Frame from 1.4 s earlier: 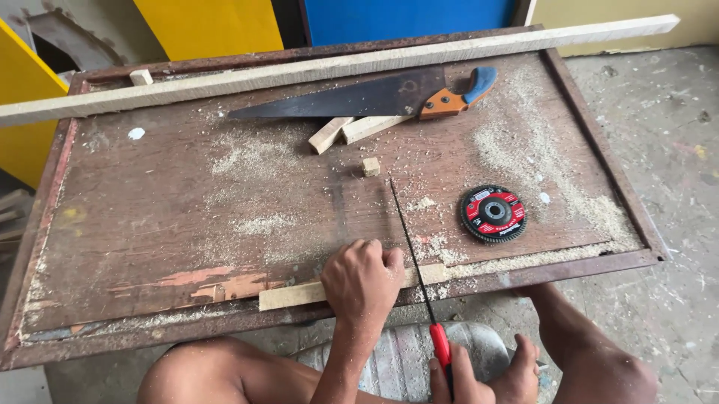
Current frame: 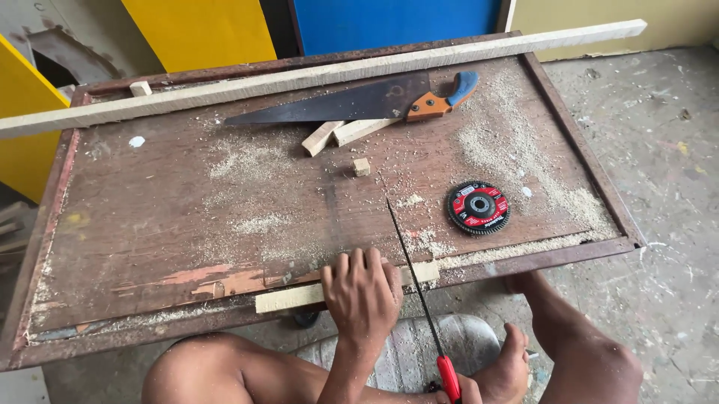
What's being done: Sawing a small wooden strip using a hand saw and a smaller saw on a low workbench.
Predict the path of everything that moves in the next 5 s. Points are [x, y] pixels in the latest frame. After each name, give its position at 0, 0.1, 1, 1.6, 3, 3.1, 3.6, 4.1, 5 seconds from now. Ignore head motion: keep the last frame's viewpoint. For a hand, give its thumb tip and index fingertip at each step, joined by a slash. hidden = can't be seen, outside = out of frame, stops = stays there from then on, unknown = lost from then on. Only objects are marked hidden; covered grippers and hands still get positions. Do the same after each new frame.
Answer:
small red-handled saw: [431, 323] [430, 322] [447, 350] [440, 323] [450, 370] [450, 367] [422, 289] [436, 333] [421, 280]
left hand: [386, 260]/[376, 264] [389, 258]/[376, 262] [390, 259]/[383, 263] [393, 251]/[378, 243] [397, 255]/[375, 245] [396, 255]/[375, 244] [388, 251]/[375, 250] stops
right hand: [518, 327]/[506, 329] [518, 326]/[503, 328] [511, 323]/[506, 329] [450, 363]/[513, 324] [480, 333]/[506, 337] [483, 339]/[508, 340] [454, 351]/[480, 327] [459, 356]/[505, 325] [439, 344]/[511, 324]

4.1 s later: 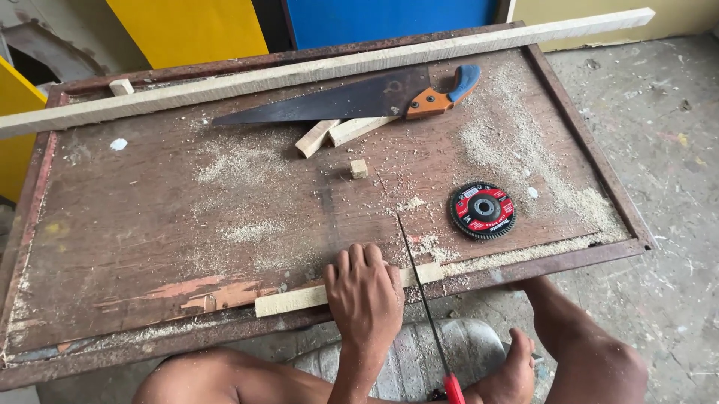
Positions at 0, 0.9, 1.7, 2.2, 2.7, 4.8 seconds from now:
small red-handled saw: [437, 340] [421, 285] [418, 288] [410, 291] [419, 295] [418, 284]
left hand: [390, 263]/[375, 259] [386, 255]/[372, 257] [384, 252]/[370, 247] [384, 252]/[376, 262] [385, 254]/[378, 265] [411, 268]/[391, 274]
right hand: [462, 364]/[509, 331] [441, 353]/[516, 330] [447, 372]/[518, 325] [493, 353]/[508, 327] [423, 365]/[516, 334] [423, 327]/[422, 325]

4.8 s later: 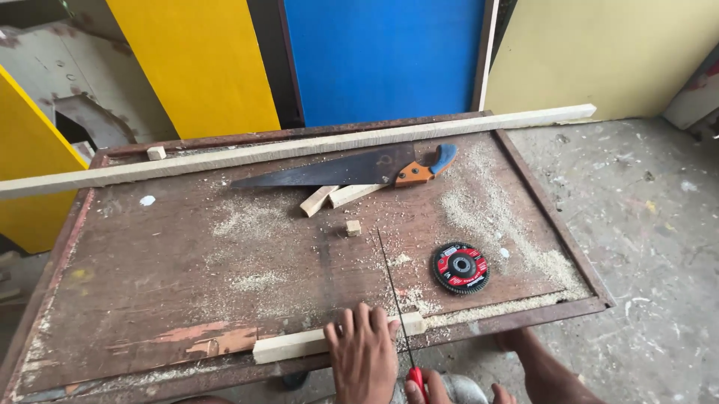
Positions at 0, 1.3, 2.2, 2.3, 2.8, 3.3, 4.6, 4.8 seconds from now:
small red-handled saw: [406, 338] [409, 318] [405, 322] [405, 323] [409, 333] stops
left hand: [397, 321]/[379, 326] [377, 300]/[364, 285] [369, 296]/[361, 290] stops
right hand: [410, 382]/[410, 381] [414, 361]/[413, 369] [410, 368]/[414, 374] [410, 369]/[414, 376] [413, 383]/[417, 391] [414, 384]/[418, 390] [411, 386]/[423, 399] [416, 379]/[421, 399]

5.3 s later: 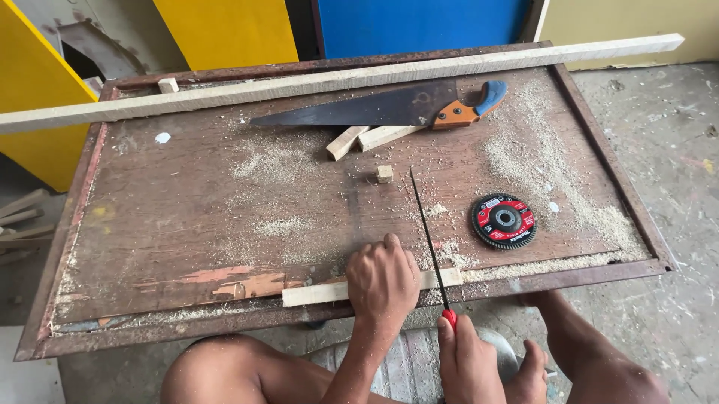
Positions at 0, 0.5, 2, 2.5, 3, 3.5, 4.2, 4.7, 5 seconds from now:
small red-handled saw: [439, 279] [448, 322] [450, 329] [453, 357] [439, 296] [449, 347] [430, 279] [433, 283] [434, 285]
right hand: [441, 323]/[451, 341] [523, 346]/[479, 354] [489, 360]/[528, 341] [489, 357]/[527, 340] [482, 352]/[494, 336] [493, 370]/[532, 335] [429, 317]/[441, 331] unknown

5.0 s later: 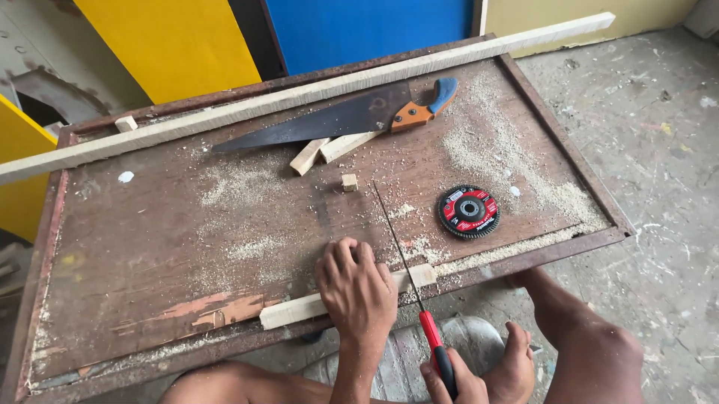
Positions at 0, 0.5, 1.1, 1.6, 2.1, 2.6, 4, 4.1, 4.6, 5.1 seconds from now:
small red-handled saw: [412, 284] [423, 305] [411, 275] [440, 339] [420, 295] [411, 276] [416, 290] [415, 290] [432, 327] [428, 343]
left hand: [370, 261]/[366, 257] [384, 273]/[370, 253] [375, 248]/[354, 233] [379, 251]/[347, 226] [384, 255]/[348, 227] [401, 284]/[381, 259] [400, 286]/[387, 271] [400, 288]/[387, 272] [401, 288]/[386, 268] [400, 288]/[383, 265]
right hand: [423, 365]/[434, 378] [458, 382]/[511, 321] [425, 358]/[435, 370] [501, 349]/[514, 325] [452, 361]/[510, 322] [425, 355]/[439, 370] [460, 354]/[463, 366] [492, 336]/[504, 328] [481, 362]/[514, 318] [490, 348]/[508, 322]

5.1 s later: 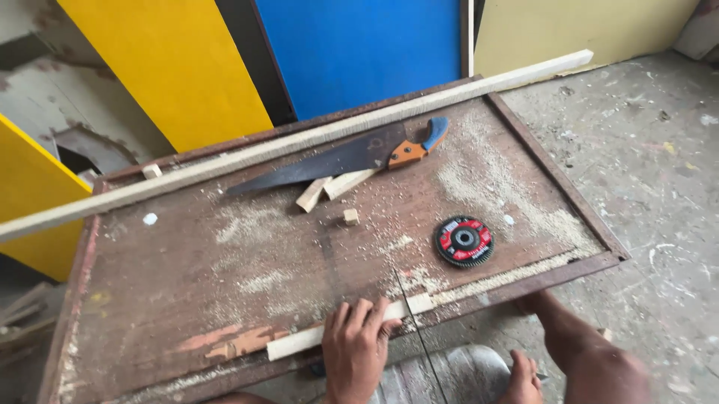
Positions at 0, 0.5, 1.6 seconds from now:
small red-handled saw: [436, 375] [428, 390] [420, 338]
right hand: [498, 378]/[515, 350] [491, 390]/[513, 348] [487, 388]/[517, 349]

